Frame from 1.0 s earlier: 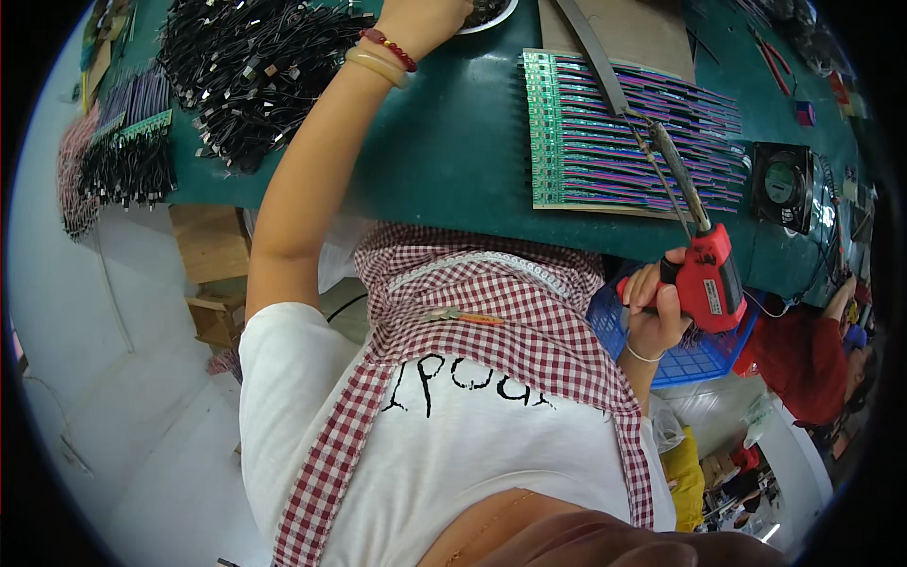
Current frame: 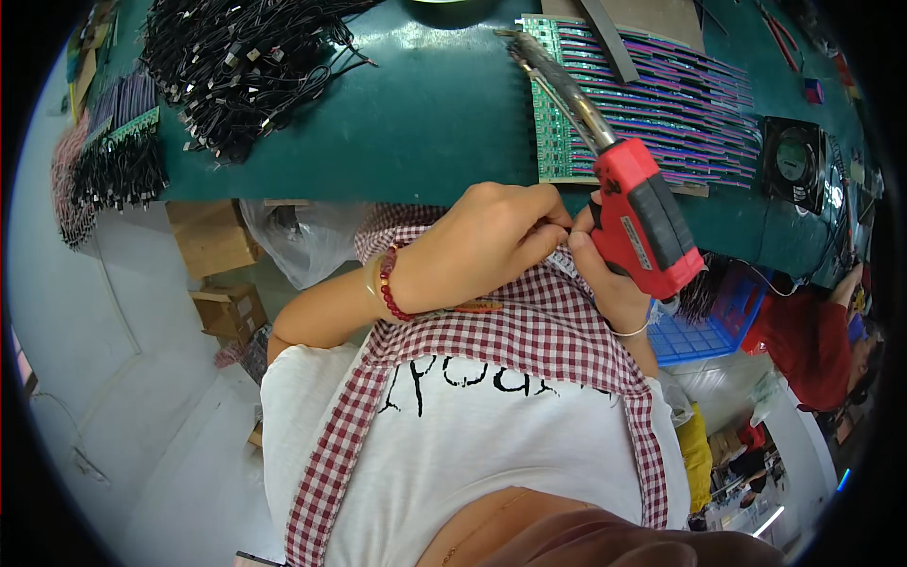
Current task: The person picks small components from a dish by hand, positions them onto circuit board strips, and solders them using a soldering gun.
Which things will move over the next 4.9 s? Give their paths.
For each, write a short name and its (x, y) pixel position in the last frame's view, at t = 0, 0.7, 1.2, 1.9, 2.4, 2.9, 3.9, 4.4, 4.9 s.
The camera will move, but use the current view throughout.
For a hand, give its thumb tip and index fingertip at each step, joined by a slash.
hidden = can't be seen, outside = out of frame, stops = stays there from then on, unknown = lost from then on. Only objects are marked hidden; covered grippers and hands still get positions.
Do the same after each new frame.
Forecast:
red soldering gun: (638, 213) (659, 283) (642, 260) (652, 248) (694, 253) (702, 251) (719, 252) (728, 259) (737, 262)
left hand: (559, 236)/(554, 224) (532, 166)/(520, 176) (524, 180)/(511, 191) (515, 176)/(508, 184) outside unknown
right hand: (571, 241)/(586, 194) (621, 302)/(631, 267) (607, 285)/(618, 265) (614, 271)/(624, 248) (666, 267)/(668, 236) (672, 264)/(673, 234) (686, 261)/(691, 231) (693, 262)/(698, 232) (706, 266)/(710, 230)

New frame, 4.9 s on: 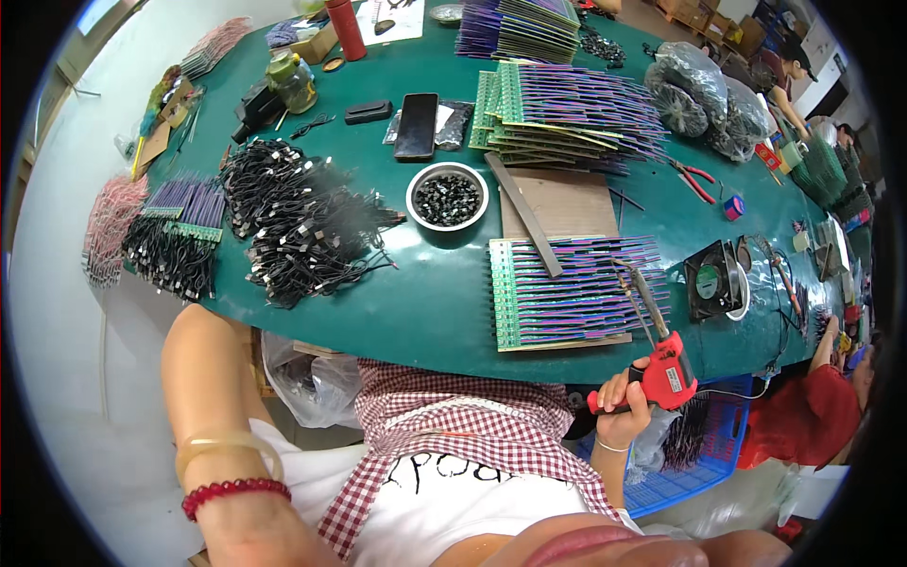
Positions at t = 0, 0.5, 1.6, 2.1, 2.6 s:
red soldering gun: (666, 373) (668, 370) (666, 367) (666, 367) (634, 334)
right hand: (638, 384)/(639, 360) (637, 378)/(639, 355) (642, 376)/(642, 355) (639, 377)/(639, 354) (596, 363)/(605, 327)

